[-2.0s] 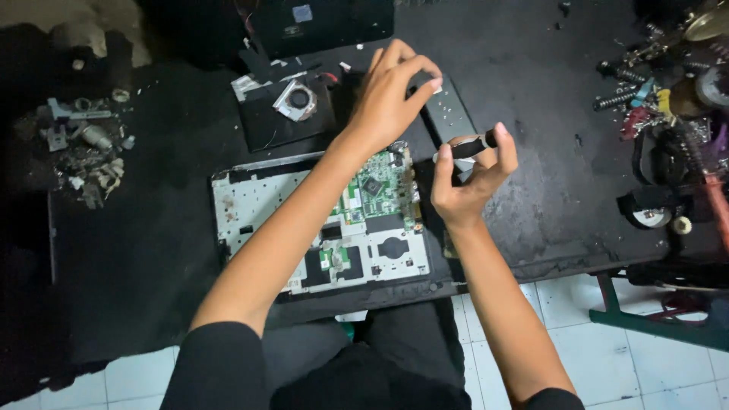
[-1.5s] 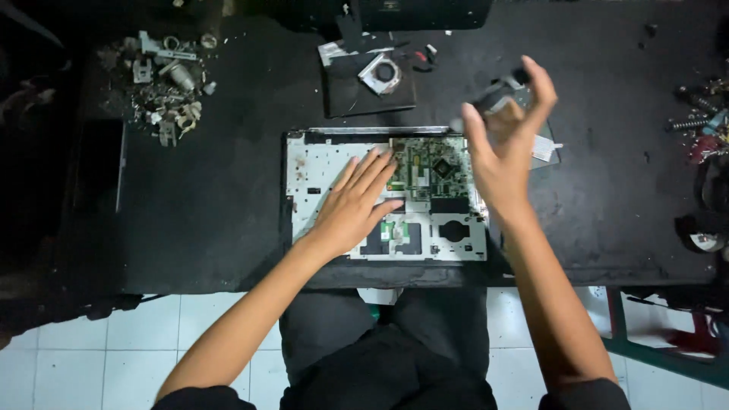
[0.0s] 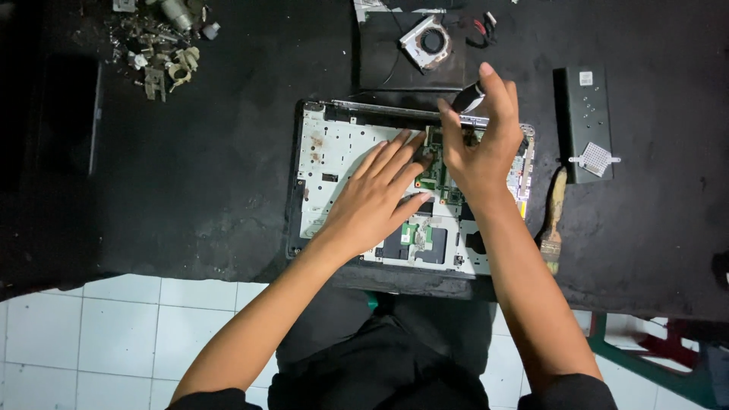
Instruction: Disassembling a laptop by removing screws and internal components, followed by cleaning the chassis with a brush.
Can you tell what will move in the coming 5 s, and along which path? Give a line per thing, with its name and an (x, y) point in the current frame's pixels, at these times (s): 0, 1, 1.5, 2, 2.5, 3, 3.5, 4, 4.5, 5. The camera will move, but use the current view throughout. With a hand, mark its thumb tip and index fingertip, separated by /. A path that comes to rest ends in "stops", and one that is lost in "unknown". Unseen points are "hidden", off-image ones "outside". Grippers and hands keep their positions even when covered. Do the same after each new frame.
black and silver screwdriver: (467, 99) (456, 106) (466, 99) (472, 96) (475, 97) (475, 94) (475, 96) (478, 92) (507, 93) (540, 95)
left hand: (430, 196)/(428, 164) (430, 195)/(420, 172) (429, 195)/(424, 168) (430, 196)/(429, 163) (429, 195)/(429, 163) (427, 197)/(427, 164) (427, 196)/(426, 167) (428, 197)/(426, 167) (426, 184)/(430, 166) (446, 125)/(445, 123)
right hand: (449, 98)/(484, 70) (444, 118)/(469, 84) (448, 109)/(489, 69) (435, 103)/(499, 63) (447, 99)/(500, 64) (447, 102)/(503, 64) (446, 101)/(502, 63) (448, 99)/(509, 62) (480, 94)/(553, 62) (506, 100)/(584, 62)

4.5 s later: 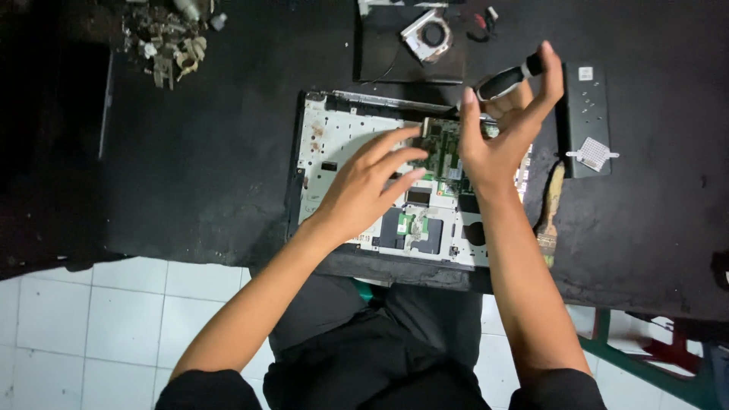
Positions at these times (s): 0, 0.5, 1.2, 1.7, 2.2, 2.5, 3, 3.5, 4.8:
black and silver screwdriver: (499, 83) (552, 84) hidden hidden hidden hidden outside (622, 238) (597, 225)
wooden-handled paintbrush: (550, 213) (550, 213) (550, 213) (550, 213) (550, 213) (550, 213) (550, 213) (550, 213) (462, 190)
left hand: (420, 173)/(425, 156) (441, 115)/(440, 113) (635, 93)/(638, 91) (605, 102)/(612, 91) (626, 94)/(645, 76) outside (427, 195)/(440, 159) (427, 186)/(436, 153) (413, 170)/(416, 149)
right hand: (474, 84)/(543, 51) (498, 89)/(573, 52) (466, 120)/(475, 113) (483, 115)/(503, 96) (503, 108)/(536, 74) (508, 99)/(549, 49) (667, 91)/outside (599, 239)/(645, 206) (449, 213)/(456, 191)

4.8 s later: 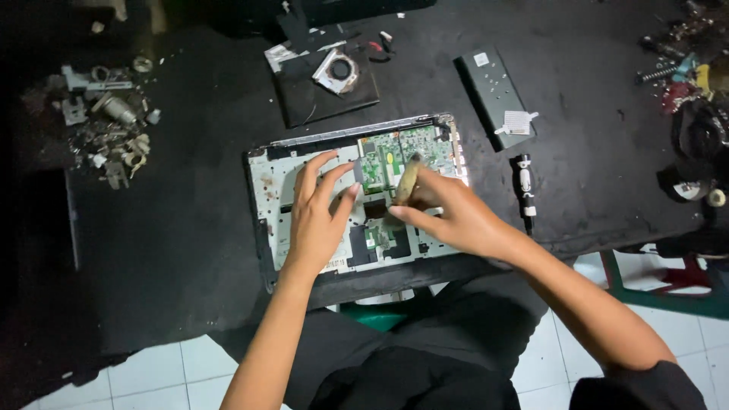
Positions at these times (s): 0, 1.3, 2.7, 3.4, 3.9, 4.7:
wooden-handled paintbrush: (404, 191) (397, 133) (487, 160) (397, 182) (411, 115) (447, 122)
right hand: (394, 215)/(396, 194) (400, 140)/(400, 131) (468, 168)/(476, 161) (389, 199)/(388, 190) (399, 125)/(402, 127) (430, 134)/(438, 134)

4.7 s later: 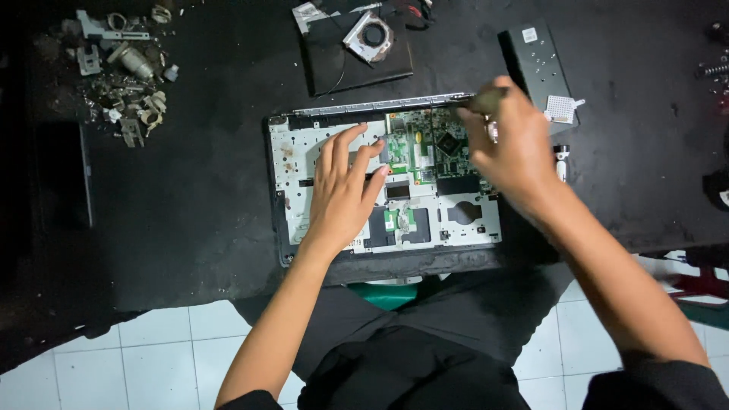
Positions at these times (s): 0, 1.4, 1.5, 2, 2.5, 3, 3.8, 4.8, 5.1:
wooden-handled paintbrush: (484, 102) (484, 242) (485, 243) (483, 242) (479, 242) (514, 199) (414, 143) (432, 104) (457, 112)
laptop motherboard: (439, 143) (459, 149) (460, 149) (472, 147) (473, 151) (456, 105) (446, 96) (437, 87) (439, 92)
left hand: (385, 169)/(380, 152) (397, 175)/(384, 136) (397, 175)/(384, 137) (409, 169)/(440, 149) (401, 165)/(436, 146) (391, 108)/(388, 94) (401, 126)/(392, 97) (404, 119)/(395, 103) (403, 122)/(390, 104)
right hand: (466, 114)/(474, 114) (466, 245)/(475, 239) (468, 246)/(477, 240) (467, 244)/(475, 239) (463, 243)/(472, 239) (489, 193)/(503, 194) (397, 141)/(409, 139) (411, 110)/(423, 102) (437, 118)/(443, 116)

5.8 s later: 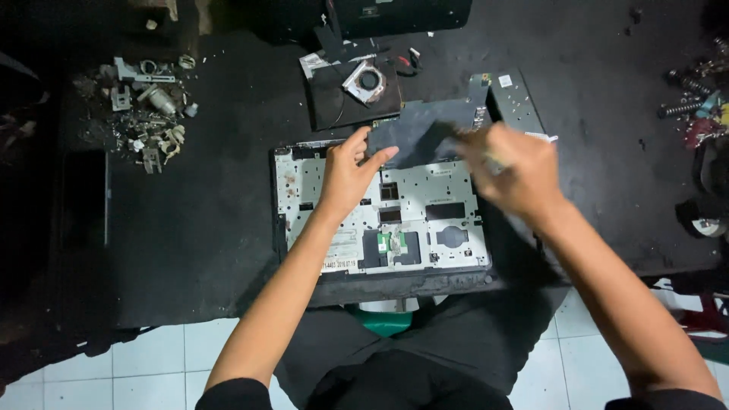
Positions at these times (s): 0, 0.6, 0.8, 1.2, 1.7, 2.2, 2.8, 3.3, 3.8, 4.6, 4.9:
wooden-handled paintbrush: (476, 148) (523, 126) (556, 115) (512, 149) (421, 179) (412, 190) (425, 180) (457, 142) (426, 190) (453, 134) (466, 146)
left hand: (389, 148)/(375, 131) (388, 148)/(377, 130) (388, 150)/(377, 136) (386, 148)/(375, 131) (373, 135)/(371, 121) (371, 133)/(372, 118) (370, 133)/(373, 117) (372, 133)/(372, 117) (372, 132)/(372, 117) (364, 133)/(373, 116) (366, 133)/(373, 116)
right hand: (467, 146)/(469, 146) (505, 117)/(518, 118) (542, 104)/(547, 103) (495, 146)/(503, 145) (413, 176)/(415, 175) (402, 189)/(407, 191) (419, 180)/(420, 183) (444, 142)/(448, 144) (410, 188)/(416, 190) (433, 127)/(439, 126) (451, 141)/(452, 141)

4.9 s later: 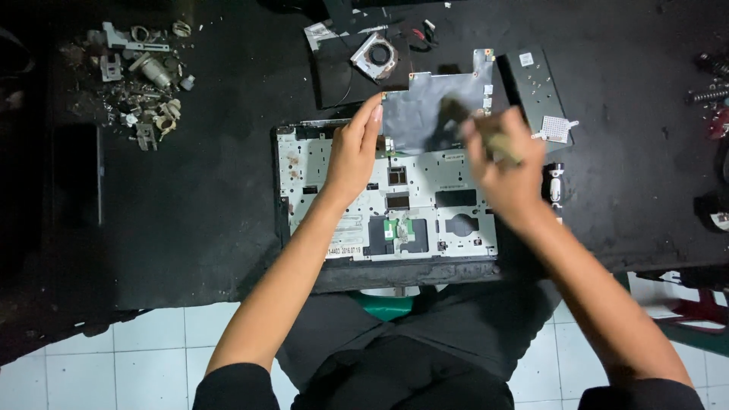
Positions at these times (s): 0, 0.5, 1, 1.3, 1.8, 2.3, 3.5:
wooden-handled paintbrush: (484, 133) (511, 145) (539, 217) (486, 222) (431, 212) (482, 208) (482, 239)
laptop motherboard: (435, 112) (438, 110) (440, 113) (444, 105) (449, 120) (446, 115) (449, 51)
left hand: (377, 116)/(384, 98) (379, 115)/(386, 97) (395, 126)/(388, 104) (390, 123)/(384, 107) (394, 124)/(393, 109) (393, 129)/(395, 118) (414, 28)/(407, 16)
right hand: (468, 127)/(469, 127) (500, 136)/(499, 139) (531, 210)/(535, 197) (478, 222)/(474, 206) (426, 216)/(419, 207) (474, 206)/(473, 206) (474, 236)/(466, 226)

